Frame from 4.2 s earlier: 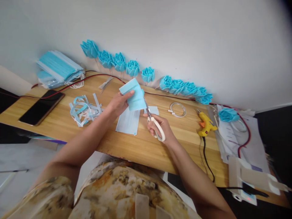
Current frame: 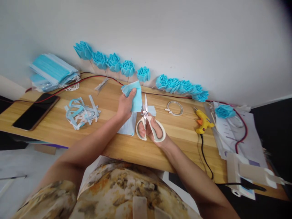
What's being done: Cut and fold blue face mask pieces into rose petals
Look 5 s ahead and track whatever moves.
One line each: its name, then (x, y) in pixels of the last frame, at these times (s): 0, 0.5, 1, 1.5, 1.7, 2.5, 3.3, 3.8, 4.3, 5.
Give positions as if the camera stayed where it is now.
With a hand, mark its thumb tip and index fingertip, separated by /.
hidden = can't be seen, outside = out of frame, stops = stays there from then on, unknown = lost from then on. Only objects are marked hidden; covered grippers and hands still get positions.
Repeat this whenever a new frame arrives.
blue face mask piece: (135, 96) (137, 98) (141, 101) (140, 101) (140, 101) (140, 100) (138, 100) (137, 99) (140, 102) (140, 102)
left hand: (136, 87)/(134, 92) (137, 89)/(136, 93) (139, 93)/(138, 98) (138, 93)/(139, 98) (140, 93)/(139, 98) (139, 92)/(138, 97) (136, 89)/(138, 94) (134, 90)/(135, 93) (139, 91)/(139, 97) (141, 91)/(140, 97)
right hand: (152, 116)/(140, 115) (152, 115)/(139, 111) (156, 113)/(140, 108) (157, 113)/(141, 107) (157, 113)/(142, 107) (156, 114)/(142, 106) (155, 113)/(141, 112) (155, 113)/(141, 111) (155, 113)/(142, 107) (155, 113)/(144, 112)

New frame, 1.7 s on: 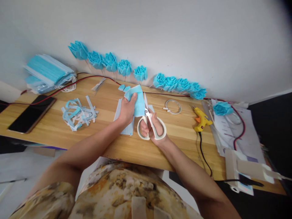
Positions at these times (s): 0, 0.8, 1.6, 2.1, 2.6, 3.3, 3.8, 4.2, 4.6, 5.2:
left hand: (137, 92)/(136, 97) (136, 91)/(136, 97) (133, 89)/(135, 93) (131, 89)/(133, 92) (137, 90)/(137, 96) (138, 90)/(137, 96) (138, 91)/(138, 97) (140, 92)/(139, 98) (140, 93)/(139, 100) (139, 94)/(138, 101)

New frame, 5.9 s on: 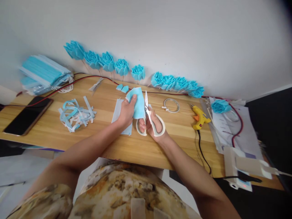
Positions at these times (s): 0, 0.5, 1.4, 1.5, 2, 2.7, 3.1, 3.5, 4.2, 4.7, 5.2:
left hand: (137, 93)/(135, 100) (138, 93)/(137, 98) (137, 90)/(136, 94) (138, 90)/(137, 94) (140, 92)/(138, 95) (138, 91)/(136, 95) (142, 95)/(140, 101) (142, 95)/(140, 100) (141, 95)/(139, 99) (140, 93)/(140, 96) (138, 90)/(137, 94)
right hand: (152, 110)/(141, 110) (153, 111)/(142, 108) (148, 113)/(140, 103) (149, 113)/(139, 106) (151, 112)/(141, 111) (151, 111)/(141, 112) (152, 110)/(142, 110) (153, 109)/(143, 109) (155, 110)/(144, 110) (153, 110)/(145, 111) (152, 111)/(144, 116)

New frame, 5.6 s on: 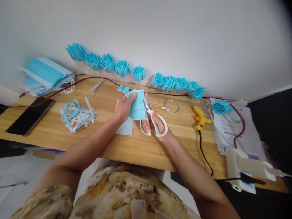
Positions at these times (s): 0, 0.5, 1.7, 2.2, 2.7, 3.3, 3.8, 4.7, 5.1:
white-handled scissors: (151, 117) (151, 117) (154, 115) (154, 115) (154, 116) (155, 114) (178, 106) (183, 131) (183, 131)
blue face mask piece: (138, 104) (138, 105) (141, 110) (141, 110) (141, 110) (140, 109) (131, 100) (143, 113) (145, 103)
left hand: (139, 91)/(138, 95) (138, 91)/(137, 95) (143, 98)/(141, 102) (142, 97)/(140, 102) (142, 98)/(141, 102) (141, 96)/(140, 100) (132, 85)/(130, 94) (147, 101)/(146, 101) (145, 97)/(144, 99)
right hand: (153, 111)/(142, 111) (153, 111)/(141, 111) (158, 108)/(144, 109) (160, 109)/(146, 112) (159, 109)/(147, 114) (159, 110)/(147, 108) (165, 106)/(164, 98) (149, 102)/(151, 106) (147, 104)/(146, 100)

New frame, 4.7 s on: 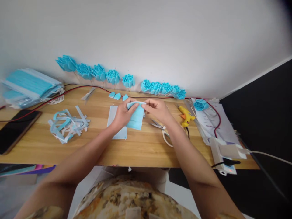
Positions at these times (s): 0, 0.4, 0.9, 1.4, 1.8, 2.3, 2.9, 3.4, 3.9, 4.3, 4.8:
blue face mask piece: (136, 116) (137, 106) (136, 116) (138, 114) (139, 114) (136, 112) (138, 107) (138, 106) (141, 107) stops
left hand: (139, 103)/(138, 105) (137, 100)/(135, 103) (136, 113)/(136, 100) (140, 116)/(145, 93) (135, 110)/(143, 97) (136, 109)/(136, 98) (130, 102)/(125, 104) (129, 101)/(126, 103) (130, 102)/(128, 104) stops
right hand: (141, 104)/(143, 108) (139, 106)/(138, 103) (141, 112)/(139, 113) (144, 111)/(140, 106) (140, 110)/(140, 101) (144, 105)/(141, 101) (148, 101)/(151, 105) (147, 102)/(149, 103) (155, 99)/(153, 104) (156, 99)/(154, 103) (153, 99)/(152, 102)

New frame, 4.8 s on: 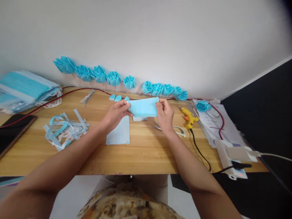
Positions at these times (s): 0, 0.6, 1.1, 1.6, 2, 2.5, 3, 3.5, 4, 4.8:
blue face mask piece: (144, 108) (143, 108) (142, 107) (132, 108) (133, 114) (141, 112) (143, 111) (155, 102) (148, 103) (131, 112)
white mask layer: hidden hidden hidden hidden hidden hidden (134, 127) (119, 106) (110, 114) (110, 114)
left hand: (133, 104)/(130, 107) (131, 103)/(129, 106) (131, 103)/(129, 107) (126, 97)/(128, 100) (133, 106)/(131, 99) (141, 112)/(140, 103) (140, 115)/(141, 115) (121, 102)/(121, 98) (136, 99)/(145, 115) (132, 103)/(133, 106)
right hand: (156, 101)/(155, 104) (154, 102)/(155, 107) (153, 105)/(152, 107) (135, 120)/(134, 120) (147, 106)/(145, 100) (147, 105)/(149, 110) (153, 102)/(154, 112) (165, 97)/(161, 99) (155, 103)/(151, 104) (136, 117)/(132, 117)

